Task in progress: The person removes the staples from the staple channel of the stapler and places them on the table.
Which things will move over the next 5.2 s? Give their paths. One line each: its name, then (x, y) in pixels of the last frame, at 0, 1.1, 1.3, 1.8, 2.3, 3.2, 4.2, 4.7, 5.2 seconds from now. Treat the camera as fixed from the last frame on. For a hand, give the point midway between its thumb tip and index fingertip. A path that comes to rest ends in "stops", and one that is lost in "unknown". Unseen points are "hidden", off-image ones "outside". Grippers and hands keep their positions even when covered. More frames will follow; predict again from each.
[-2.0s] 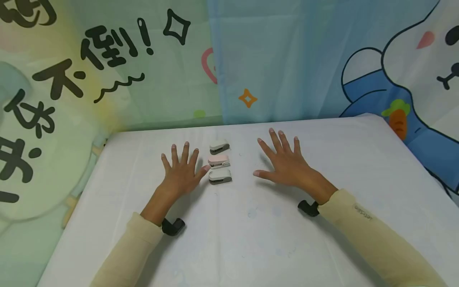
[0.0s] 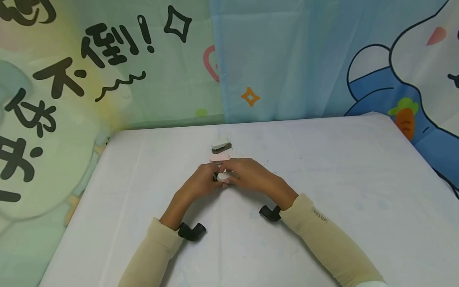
white and gray mini stapler: (224, 176) (233, 179) (232, 180) (229, 182) stops
right hand: (233, 177) (255, 176) (249, 177) (242, 177) (243, 178) (240, 175) stops

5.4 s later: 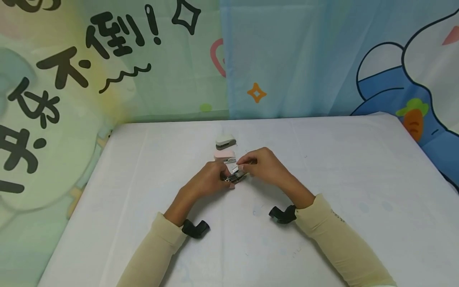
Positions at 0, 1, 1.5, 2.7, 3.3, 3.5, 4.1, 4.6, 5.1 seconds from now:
white and gray mini stapler: (236, 178) (238, 174) (238, 174) (238, 175) (249, 170) (260, 165) (286, 154) (300, 145) (296, 148)
strip of silver staples: (234, 167) (254, 137) (254, 141) stops
left hand: (241, 182) (238, 181) (239, 181) (238, 180) (249, 179) (259, 175) (282, 160) (294, 152) (290, 149)
right hand: (248, 165) (266, 134) (264, 139) (261, 155) (270, 159) (278, 152) (305, 143) (319, 136) (314, 129)

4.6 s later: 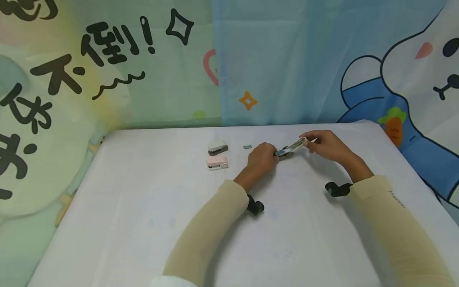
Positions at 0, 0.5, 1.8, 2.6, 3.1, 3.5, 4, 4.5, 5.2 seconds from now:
white and gray mini stapler: (289, 149) (285, 152) (275, 151) stops
pink mini stapler: (217, 163) (217, 163) (215, 163) (227, 172) (232, 175) (230, 165) (226, 155) (223, 150) (222, 152)
left hand: (284, 157) (280, 154) (224, 164) (229, 177) (230, 181) (231, 172) (228, 162) (227, 156) (226, 158)
right hand: (307, 141) (302, 135) (224, 161) (243, 165) (253, 170) (249, 160) (245, 150) (229, 155) (230, 157)

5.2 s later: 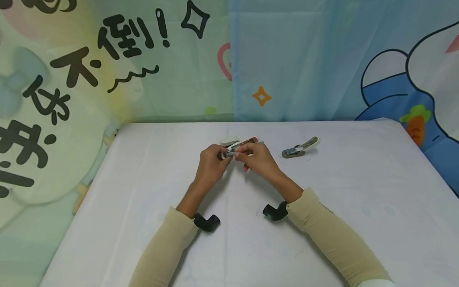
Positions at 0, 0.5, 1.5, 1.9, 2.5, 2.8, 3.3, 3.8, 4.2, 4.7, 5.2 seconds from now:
pink mini stapler: (236, 147) (230, 153) (232, 148) (233, 148) (234, 148) (235, 149) (241, 151) (262, 157) (287, 164) (305, 164) (307, 162)
strip of silver staples: hidden (232, 155) (256, 145) (260, 152) stops
left hand: (239, 154) (239, 155) (233, 154) (234, 154) (235, 154) (236, 155) (239, 157) (258, 164) (282, 170) (298, 168) (291, 157)
right hand: (244, 153) (243, 154) (268, 143) (271, 149) (270, 147) (271, 148) (269, 146) (280, 149) (302, 153) (320, 155) (312, 134)

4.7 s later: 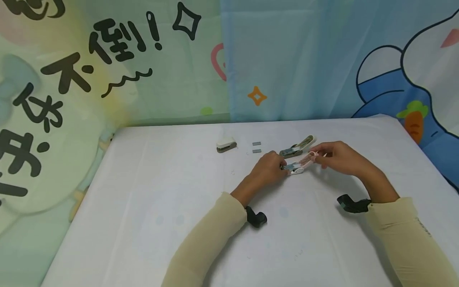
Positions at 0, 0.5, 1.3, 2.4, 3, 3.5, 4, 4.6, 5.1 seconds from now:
cream and gray mini stapler: (227, 145) (227, 145) hidden (226, 147) (233, 149) (233, 145) (227, 142) (231, 137) (233, 138)
left hand: (295, 168) (287, 157) (242, 139) (238, 151) (237, 153) (234, 151) (233, 146) stops
right hand: (316, 154) (307, 133) (241, 130) (234, 146) (244, 137) (248, 132) (241, 135) (237, 142) (239, 144)

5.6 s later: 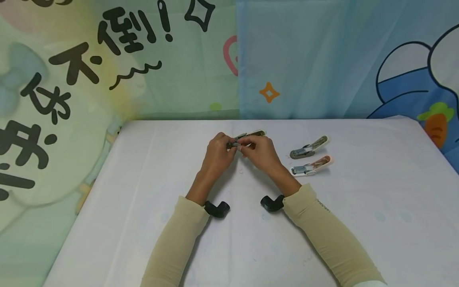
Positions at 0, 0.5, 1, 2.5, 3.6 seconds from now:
cream and gray mini stapler: (242, 138) (239, 136) (249, 139) (275, 159) (314, 190)
strip of silver staples: (237, 144) (249, 148) (263, 158) hidden (268, 159)
left hand: (244, 144) (240, 142) (248, 145) (274, 163) (305, 193)
right hand: (247, 144) (260, 147) (275, 155) (298, 149) (335, 181)

